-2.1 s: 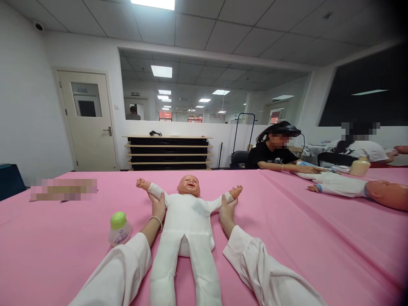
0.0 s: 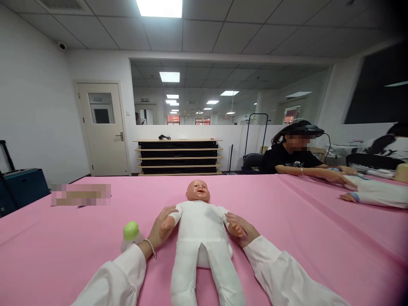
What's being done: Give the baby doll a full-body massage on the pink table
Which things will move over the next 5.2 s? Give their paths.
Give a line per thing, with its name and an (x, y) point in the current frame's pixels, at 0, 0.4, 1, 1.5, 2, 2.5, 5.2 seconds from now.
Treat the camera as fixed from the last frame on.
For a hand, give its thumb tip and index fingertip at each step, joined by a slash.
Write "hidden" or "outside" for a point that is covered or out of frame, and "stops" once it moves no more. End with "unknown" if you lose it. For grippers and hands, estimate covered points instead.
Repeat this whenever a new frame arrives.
left hand: (175, 223)/(178, 211) (173, 236)/(180, 223) (171, 234)/(180, 220) (176, 225)/(174, 207) (181, 199)/(169, 190) (181, 203)/(178, 193) (171, 223)/(169, 208)

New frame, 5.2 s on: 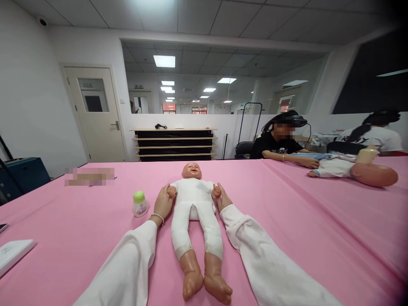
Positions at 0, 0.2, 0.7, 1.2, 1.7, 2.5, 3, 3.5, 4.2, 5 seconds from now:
left hand: (171, 194)/(170, 183) (173, 183)/(164, 175) (176, 181)/(172, 175) (175, 182)/(174, 181) (174, 186)/(166, 177) (168, 206)/(176, 196) (169, 207)/(172, 189) (172, 196)/(168, 186) unknown
right hand: (213, 189)/(216, 182) (215, 183)/(222, 175) (210, 180)/(208, 171) (210, 181)/(211, 173) (213, 186)/(224, 176) (214, 188)/(214, 185) unknown

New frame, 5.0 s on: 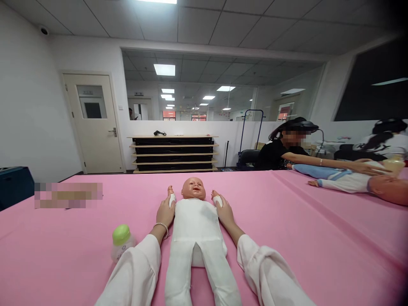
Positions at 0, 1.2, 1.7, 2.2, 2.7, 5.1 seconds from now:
left hand: (173, 201)/(171, 192) (171, 210)/(157, 195) (164, 238)/(173, 226) (164, 229)/(169, 211) (176, 197)/(169, 188) (168, 235)/(167, 208)
right hand: (218, 200)/(215, 192) (221, 214)/(233, 198) unknown

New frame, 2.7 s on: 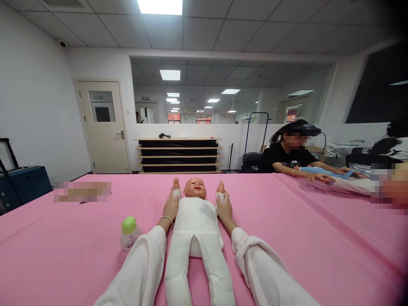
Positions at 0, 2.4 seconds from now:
left hand: (178, 194)/(172, 186) (170, 228)/(169, 204)
right hand: (218, 195)/(223, 189) (219, 227)/(216, 208)

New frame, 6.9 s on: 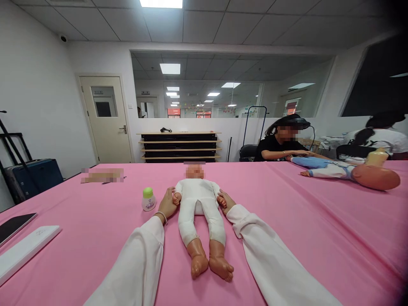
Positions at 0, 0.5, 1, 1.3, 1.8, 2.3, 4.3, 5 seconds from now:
left hand: (175, 201)/(176, 189) (174, 201)/(176, 192) (178, 193)/(175, 183) (174, 182)/(168, 175) (183, 178)/(178, 170) (179, 181)/(177, 174) (178, 190)/(174, 181) (183, 179)/(178, 172)
right hand: (218, 188)/(216, 191) (217, 192)/(217, 193) (217, 192)/(219, 189) (218, 184)/(224, 177) (215, 176)/(219, 171) (214, 179)/(216, 171) (219, 188)/(220, 181) (217, 176)/(219, 171)

